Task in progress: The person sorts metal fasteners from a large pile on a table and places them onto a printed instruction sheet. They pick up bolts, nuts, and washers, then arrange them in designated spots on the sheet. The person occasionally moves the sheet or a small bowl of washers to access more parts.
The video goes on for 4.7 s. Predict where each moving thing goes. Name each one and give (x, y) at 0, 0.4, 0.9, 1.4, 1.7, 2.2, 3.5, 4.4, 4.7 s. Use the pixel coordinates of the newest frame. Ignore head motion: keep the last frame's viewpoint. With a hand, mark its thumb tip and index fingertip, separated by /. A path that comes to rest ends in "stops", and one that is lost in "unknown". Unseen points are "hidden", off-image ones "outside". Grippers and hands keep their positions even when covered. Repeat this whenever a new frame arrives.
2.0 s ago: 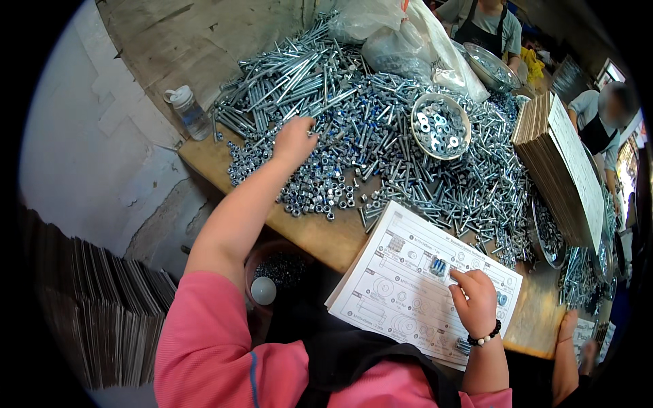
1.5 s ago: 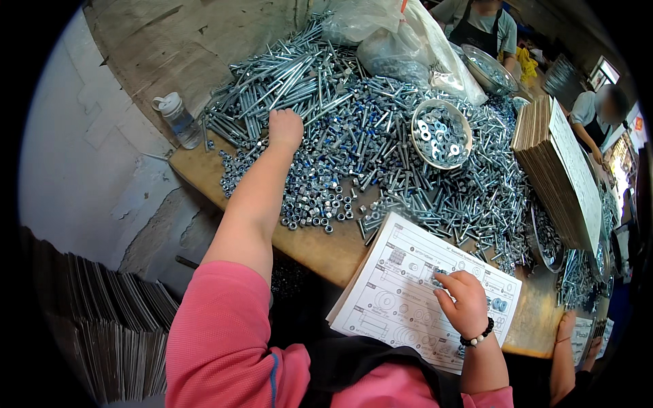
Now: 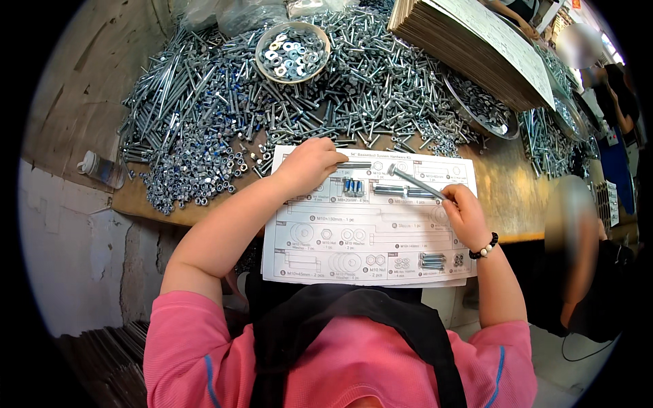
long steel bolt: (421, 185) (401, 232) (408, 236) stops
steel hex nut: hidden hidden hidden hidden hidden hidden hidden (366, 161) (394, 162)
left hand: (333, 169)/(344, 160) (330, 167)/(340, 155) (361, 242)/(368, 229) (363, 247)/(369, 230) (336, 237)/(341, 220) (210, 203)/(193, 186) (241, 208)/(232, 193) (228, 209)/(225, 204) (241, 206)/(238, 183)
right hand: (444, 202)/(445, 194) (428, 236)/(427, 228) (454, 229)/(454, 226) (443, 261)/(446, 248) (433, 271)/(434, 254) (385, 247)/(382, 231) (252, 192)/(248, 186) (379, 167)/(375, 155) (399, 171)/(398, 159)

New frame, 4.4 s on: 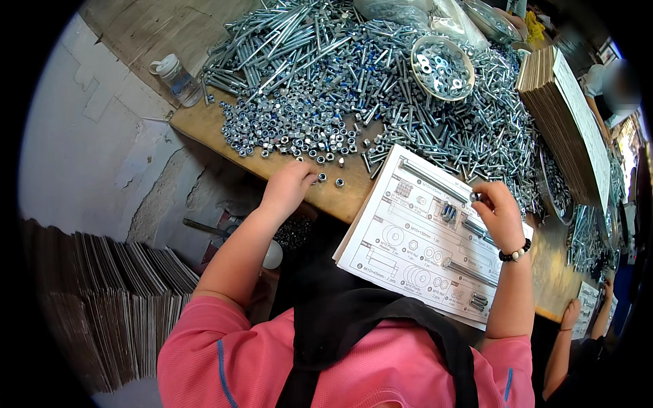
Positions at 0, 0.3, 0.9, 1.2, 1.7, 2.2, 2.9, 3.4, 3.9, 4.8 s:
steel hex nut: (474, 197) (489, 206) (476, 205) stops
steel hex nut: (321, 178) (326, 176) (334, 170) (324, 167) (413, 241) stops
pair of steel hex nuts: hidden hidden hidden hidden hidden (405, 269) (442, 282) stops
left hand: (314, 179)/(312, 173) (327, 182)/(335, 159) (326, 175)/(328, 163) (315, 170)/(316, 160) (396, 241)/(406, 230) (396, 273)/(405, 263) (423, 238)/(436, 221) (429, 80)/(433, 63) (444, 84)/(449, 78) (491, 182)/(497, 170)
right hand: (475, 205)/(478, 194) (484, 214)/(487, 205) (500, 229)/(503, 226) (507, 287)/(508, 280) (510, 278)/(517, 267) (506, 276)/(512, 266) (497, 273)/(503, 262) (484, 264)/(489, 252) (474, 261)/(478, 249) (503, 183)/(504, 184)

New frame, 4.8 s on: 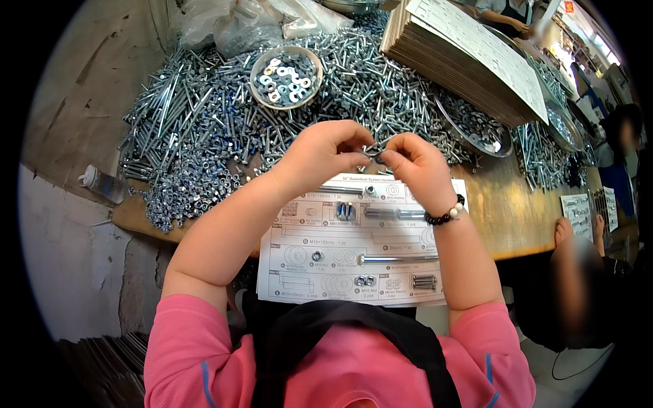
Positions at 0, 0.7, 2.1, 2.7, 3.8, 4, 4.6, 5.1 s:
printed instruction sheet: (361, 241) (361, 241) (361, 241) (367, 241) (446, 250) (462, 245) (491, 245) (503, 234)
steel hex nut: hidden hidden (454, 248) (517, 256) (517, 256) (517, 256) hidden hidden
flat steel washer: (379, 155) (392, 191) (393, 189) (393, 189) (393, 189) (393, 189) (393, 189) hidden
pair of flat steel washers: (368, 152) (351, 255) (344, 256) stops
left hand: (363, 164)/(367, 149) (347, 259)/(342, 250) (255, 185)/(259, 167) (266, 185)/(274, 166) (371, 198)/(375, 171) (395, 196)/(402, 170) (429, 206)/(434, 183) (425, 205)/(433, 188)
right hand: (381, 157)/(386, 157) (386, 216)/(386, 206) (452, 257)/(452, 245) (478, 273)/(478, 263) (508, 286)/(505, 274) (506, 284)/(506, 272) (518, 281)/(517, 270) (532, 269)/(529, 262)

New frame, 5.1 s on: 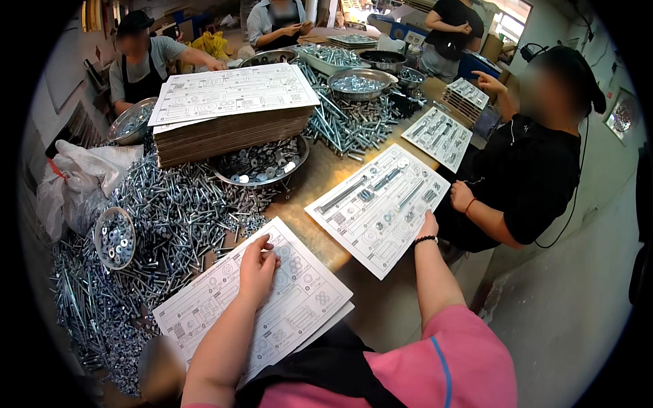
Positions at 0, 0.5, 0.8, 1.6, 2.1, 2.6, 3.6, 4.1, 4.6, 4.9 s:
small bowl of washers: (115, 238) (115, 238) (115, 238) (112, 238) (166, 257) (163, 255) (156, 255) stops
left hand: (273, 254)/(270, 237) (217, 277)/(208, 259) (121, 263)/(125, 260) (113, 264)/(121, 258) (161, 277)/(169, 276) (160, 274)/(166, 274) (147, 288)/(148, 282) (193, 357)/(178, 342) (202, 361)/(189, 347) (186, 364)/(174, 349)
right hand: (430, 210)/(423, 207) (442, 202)/(445, 193) (369, 199)/(367, 186) (198, 266)/(194, 262) (184, 244)/(190, 252) (182, 241)/(188, 251) (199, 236)/(202, 230) (319, 243)/(318, 226) (312, 238)/(308, 225) (266, 257)/(258, 242)

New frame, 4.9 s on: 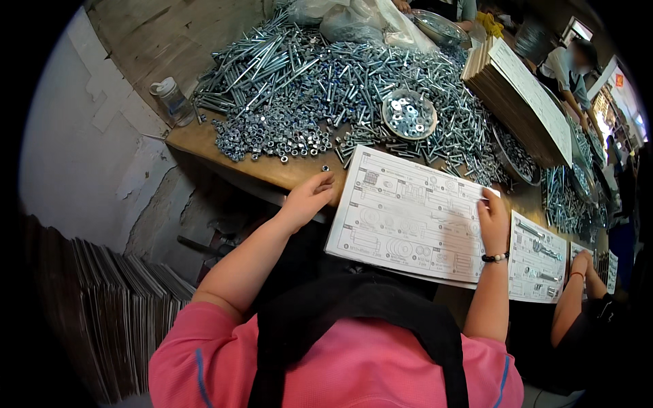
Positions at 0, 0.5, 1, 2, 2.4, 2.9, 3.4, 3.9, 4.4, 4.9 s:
left hand: (332, 192)/(330, 174) (325, 162)/(319, 136) (334, 189)/(339, 155) (321, 141)/(315, 120) (342, 158)/(341, 134) (327, 149)/(328, 123) (344, 166)/(345, 138) (304, 160)/(300, 136) (317, 182)/(314, 173) (315, 179)/(315, 163)
right hand: (477, 204)/(481, 191) (331, 169)/(334, 144) (356, 196)/(363, 166) (345, 195)/(351, 167) (349, 198)/(354, 171) (354, 199)/(358, 172) (355, 198)/(359, 171) (360, 180)/(359, 165) (331, 183)/(333, 167) (330, 173)/(330, 171)

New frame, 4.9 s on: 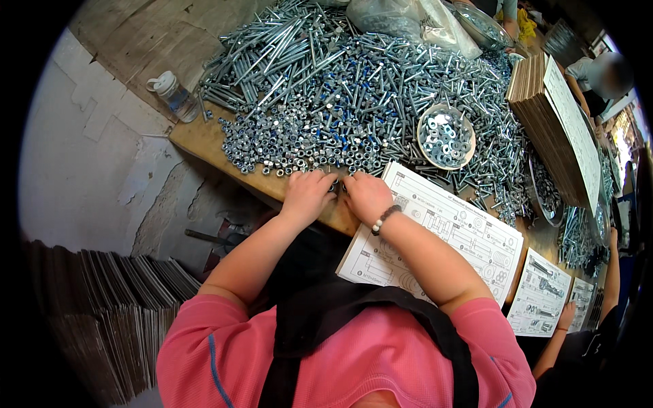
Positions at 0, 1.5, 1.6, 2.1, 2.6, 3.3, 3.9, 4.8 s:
steel hex nut: hidden (501, 274) (498, 283) (495, 291) hidden hidden hidden hidden
steel hex nut: hidden hidden (387, 250) (397, 252) (408, 254) stops
pair of steel hex nuts: hidden (400, 252) (400, 251) (414, 260) (430, 289) stops
flat steel washer: hidden hidden hidden hidden hidden hidden (456, 137) (475, 221)
left hand: (333, 196)/(334, 178) (392, 256)/(402, 244) (390, 255)/(398, 242) (406, 265)/(412, 255) (423, 293)/(433, 283) (421, 139)/(427, 128) (420, 143)/(426, 136) (420, 136)/(421, 133)
right hand: (350, 191)/(350, 187) (494, 277)/(502, 265) (492, 287)/(500, 275) (496, 290)/(506, 280) (490, 284)/(496, 276) (453, 149)/(454, 142) (456, 139)/(459, 136) (478, 218)/(482, 211)

